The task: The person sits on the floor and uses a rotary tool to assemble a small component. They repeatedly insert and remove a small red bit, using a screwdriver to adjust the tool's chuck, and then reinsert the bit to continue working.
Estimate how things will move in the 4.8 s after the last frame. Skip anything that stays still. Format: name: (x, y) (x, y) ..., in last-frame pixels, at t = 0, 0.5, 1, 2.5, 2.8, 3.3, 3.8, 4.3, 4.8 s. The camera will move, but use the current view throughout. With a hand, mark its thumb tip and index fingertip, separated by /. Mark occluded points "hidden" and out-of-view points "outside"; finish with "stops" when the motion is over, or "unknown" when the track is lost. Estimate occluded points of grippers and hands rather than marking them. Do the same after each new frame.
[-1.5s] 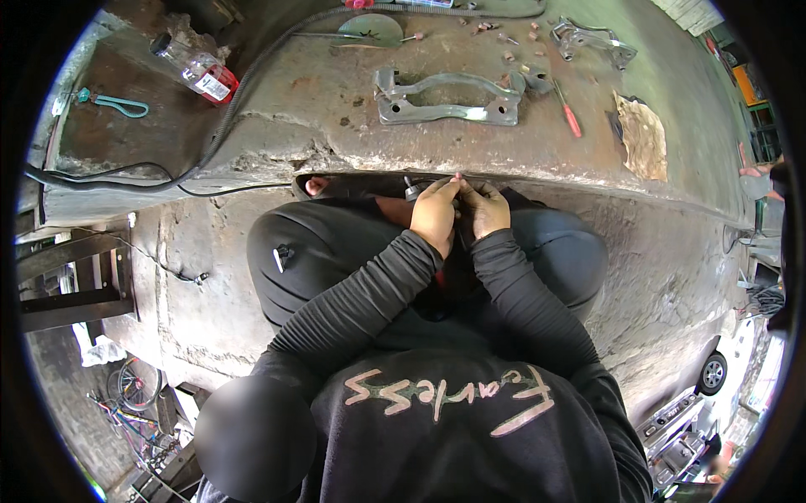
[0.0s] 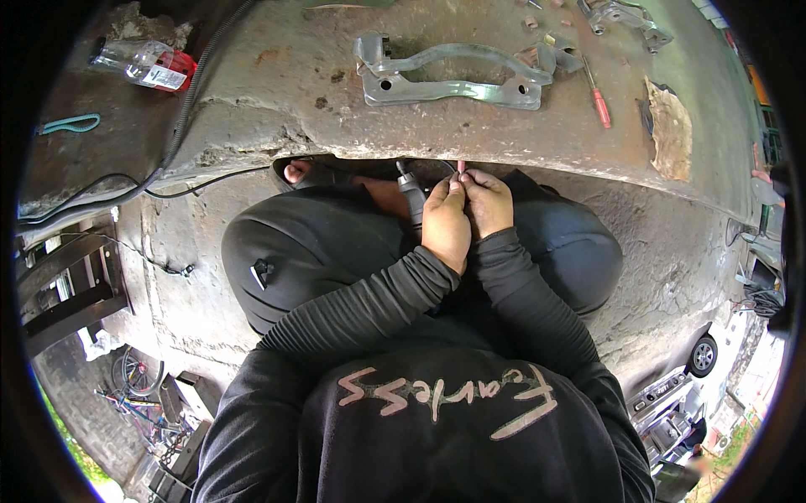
small red grinding bit: (461, 167) (460, 166) (483, 210) (403, 233) (480, 302) (464, 248) (404, 188) (418, 193) (427, 198)
dark handheld rotary tool: (414, 205) (414, 205) (414, 205) (442, 244) (476, 286) (462, 269) (441, 278) stops
left hand: (455, 181)/(468, 170) (451, 176)/(463, 168) (481, 221)/(493, 208) (400, 242)/(405, 230) (478, 317)/(486, 304) (459, 253)/(468, 248) (396, 196)/(401, 183) (412, 203)/(418, 192) (422, 205)/(429, 198)
right hand: (458, 174)/(449, 174) (458, 173)/(449, 175) (480, 225)/(471, 214) (440, 281)/(466, 231) (457, 319)/(494, 266) (487, 240)/(448, 231) (456, 275)/(425, 248) (458, 276)/(426, 249) (457, 271)/(427, 242)

